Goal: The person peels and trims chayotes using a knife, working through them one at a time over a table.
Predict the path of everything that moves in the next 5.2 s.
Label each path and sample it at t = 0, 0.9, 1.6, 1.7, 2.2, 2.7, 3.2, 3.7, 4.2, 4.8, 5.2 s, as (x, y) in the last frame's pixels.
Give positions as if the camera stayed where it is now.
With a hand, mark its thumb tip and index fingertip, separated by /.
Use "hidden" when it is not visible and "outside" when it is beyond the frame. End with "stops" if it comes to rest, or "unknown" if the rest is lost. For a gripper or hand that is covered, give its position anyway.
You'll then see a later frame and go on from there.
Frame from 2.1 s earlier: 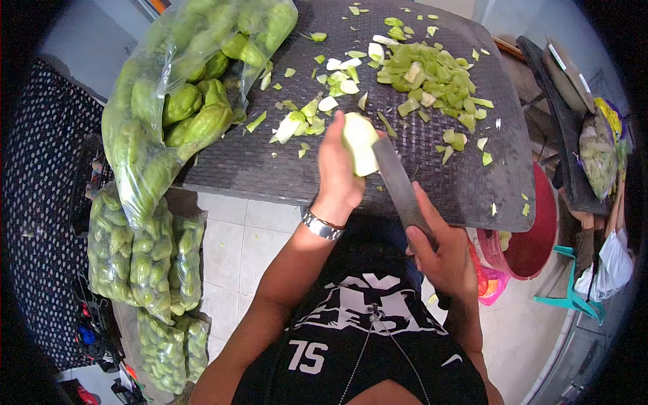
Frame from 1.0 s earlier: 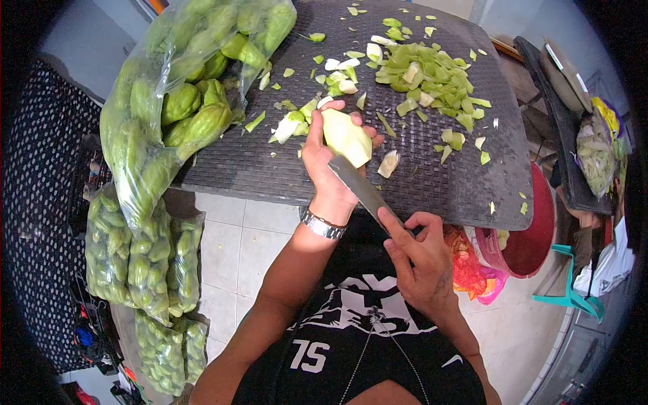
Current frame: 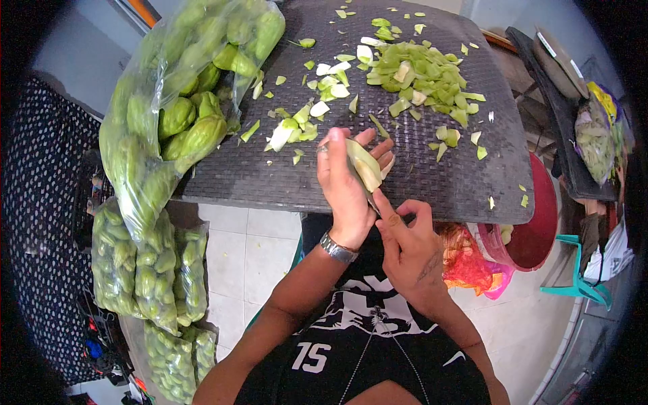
large kitchen knife: (371, 200) (395, 199) (393, 201) (387, 207) (438, 168) (400, 142) (397, 123) (446, 149) (447, 164) (443, 155) (443, 154)
peeled pale chayote: (363, 165) (353, 164) (363, 162) (367, 154) (343, 150) (349, 150) (354, 162) (279, 129) hidden hidden hidden
left hand: (323, 133)/(350, 129) (330, 124)/(372, 133) (335, 134)/(376, 137) (328, 136)/(373, 137) (340, 140)/(345, 132) (318, 123)/(356, 124) (325, 135)/(356, 137) (263, 118)/(271, 112) (450, 113)/(455, 106) (303, 124)/(333, 113) (317, 146)/(336, 122)
right hand: (386, 227)/(381, 193) (410, 231)/(412, 189) (401, 229)/(400, 192) (398, 234)/(392, 197) (440, 195)/(454, 154) (373, 184)/(404, 148) (383, 163)/(400, 148) (426, 162)/(436, 169) (430, 168)/(435, 173) stops

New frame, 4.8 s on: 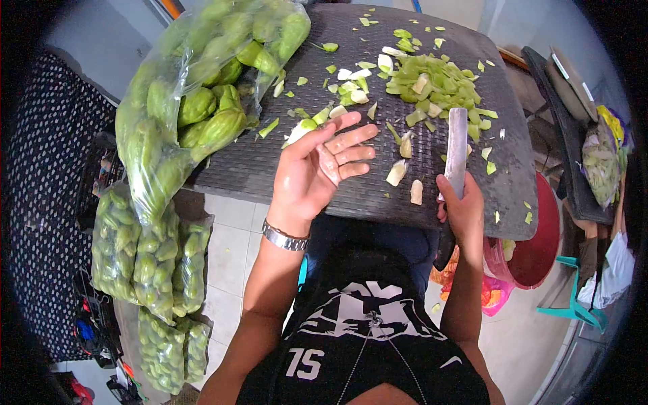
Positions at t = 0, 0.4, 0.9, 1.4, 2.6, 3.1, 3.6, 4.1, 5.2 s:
large kitchen knife: (455, 167) (455, 166) (424, 151) (438, 136) stops
left hand: (327, 124)/(356, 117) (340, 146)/(358, 125) (347, 153)/(363, 125) (359, 165)/(362, 122) (362, 161)/(362, 123) (358, 162)/(377, 130) (361, 164)/(370, 130) (371, 194)/(361, 131) (358, 186)/(351, 130)
right hand: (440, 177)/(444, 184) (440, 178)/(444, 183) (440, 167)/(446, 156) (388, 181)/(401, 165) (393, 183)/(404, 177) (395, 171)/(404, 161) (400, 172)/(412, 158) (404, 174)/(408, 161) (394, 175)/(408, 161)

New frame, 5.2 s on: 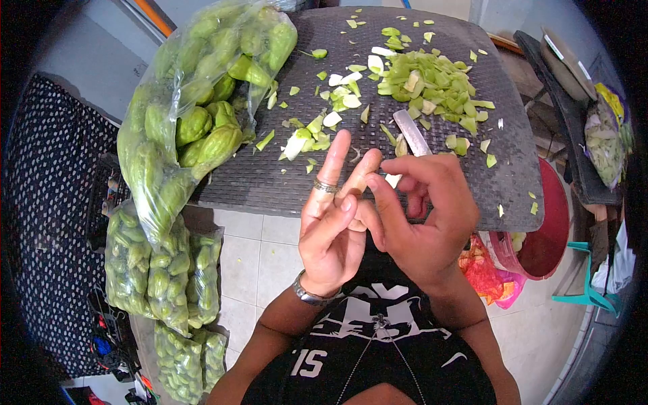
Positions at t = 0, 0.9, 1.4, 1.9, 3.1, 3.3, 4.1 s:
large kitchen knife: (414, 137) (414, 137) (414, 137) (414, 137) (423, 158) (426, 158) (412, 185)
green chayote: (218, 145) (218, 145) (218, 145) (218, 145) (218, 145) (218, 145) (201, 102)
left hand: (344, 196)/(336, 139) (369, 208)/(348, 149) (349, 197)/(344, 139) (356, 207)/(338, 141) (317, 171)/(312, 158) (251, 147)/(227, 124) (193, 69)/(181, 82)
right hand: (380, 182)/(391, 168) (398, 182)/(392, 173) (388, 187)/(393, 179) (377, 187)/(381, 173) (436, 201)/(451, 179) (442, 198)/(456, 182) (431, 211)/(441, 209)

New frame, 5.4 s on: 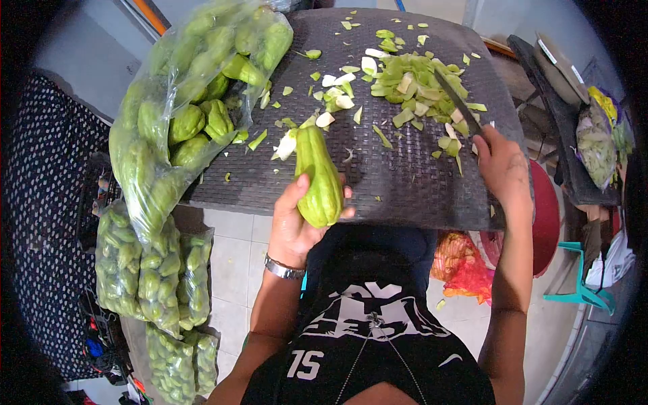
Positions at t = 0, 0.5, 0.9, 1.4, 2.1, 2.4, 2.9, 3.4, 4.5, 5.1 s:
large kitchen knife: (461, 105) (405, 173) (372, 221) (419, 142) (419, 137) (432, 138) (376, 224) (419, 139) (374, 212) (414, 140)
green chayote: (318, 178) (359, 203) (380, 193) (355, 188) (375, 183) (354, 197) (377, 189) (378, 205) (369, 183) (357, 174)
left hand: (293, 173)/(331, 163) (383, 220)/(373, 189) (400, 224)/(392, 191) (351, 163)/(370, 170) (346, 161)/(405, 165) (360, 220)/(381, 163) (378, 195)/(375, 174) (390, 243)/(383, 186) (380, 221)/(371, 168) (349, 156)/(366, 156)
right hand: (476, 142)/(484, 141) (417, 207)/(439, 193) (383, 251)/(425, 213) (439, 159)/(452, 181) (440, 168)/(445, 188) (452, 172)/(455, 193) (386, 248)/(424, 218) (437, 157)/(454, 173) (390, 231)/(424, 204) (434, 162)/(451, 182)

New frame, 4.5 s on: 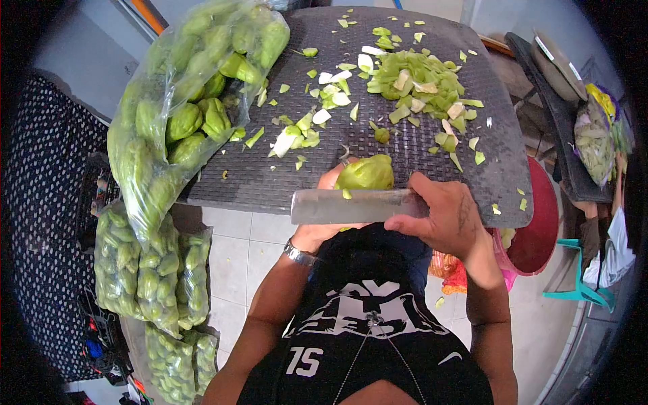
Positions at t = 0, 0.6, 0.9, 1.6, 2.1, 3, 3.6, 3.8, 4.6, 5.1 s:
large kitchen knife: (370, 207) (410, 135) (360, 200) (421, 123) (423, 119) (365, 223) (365, 206) (363, 209) (442, 129) (363, 184)
green chayote: (366, 178) (353, 169) (356, 180) (356, 192) (342, 182) (367, 176) (368, 174) (369, 176) (353, 177) (360, 173)
left hand: (376, 216)/(367, 164) (345, 152)/(362, 152) (322, 144)/(372, 159) (327, 146)/(380, 178) (310, 143)/(359, 137) (348, 149)/(377, 152) (348, 157)/(375, 155) (348, 158)/(377, 157) (333, 151)/(367, 151) (337, 152)/(367, 157)
right hand: (386, 226)/(421, 199) (431, 158)/(448, 177) (376, 221)/(413, 193) (442, 140)/(457, 161) (445, 147)/(451, 168) (389, 247)/(394, 191) (396, 241)/(388, 210) (394, 241)/(385, 209) (449, 160)/(445, 148) (401, 208)/(392, 178)

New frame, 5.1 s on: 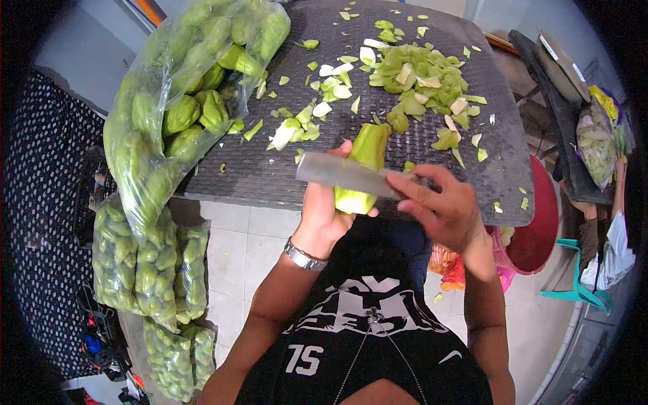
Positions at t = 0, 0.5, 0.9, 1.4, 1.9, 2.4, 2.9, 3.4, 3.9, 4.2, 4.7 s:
large kitchen knife: (364, 179) (418, 137) (354, 189) (396, 130) (347, 194) (408, 133) (359, 187) (366, 176) (442, 118) (378, 169) (395, 166)
green chayote: (361, 168) (356, 165) (360, 156) (358, 164) (363, 160) (359, 163) (366, 160) (368, 163) (360, 176) (369, 170) (370, 182)
left hand: (338, 146)/(368, 152) (336, 141)/(367, 147) (334, 139)/(361, 145) (336, 141)/(363, 146) (338, 141)/(366, 143) (339, 138)/(368, 145) (341, 141)/(367, 145) (347, 141)/(371, 150) (342, 146)/(373, 155) (345, 148)/(365, 150) (350, 152)/(371, 156)
right hand: (403, 205)/(395, 174) (434, 168)/(428, 151) (386, 221)/(377, 189) (428, 176)/(424, 145) (387, 224)/(377, 192) (429, 177)/(427, 154) (401, 215)/(394, 186) (404, 211)/(401, 180) (459, 161)/(460, 142) (410, 203)/(409, 173) (431, 193)/(426, 166)

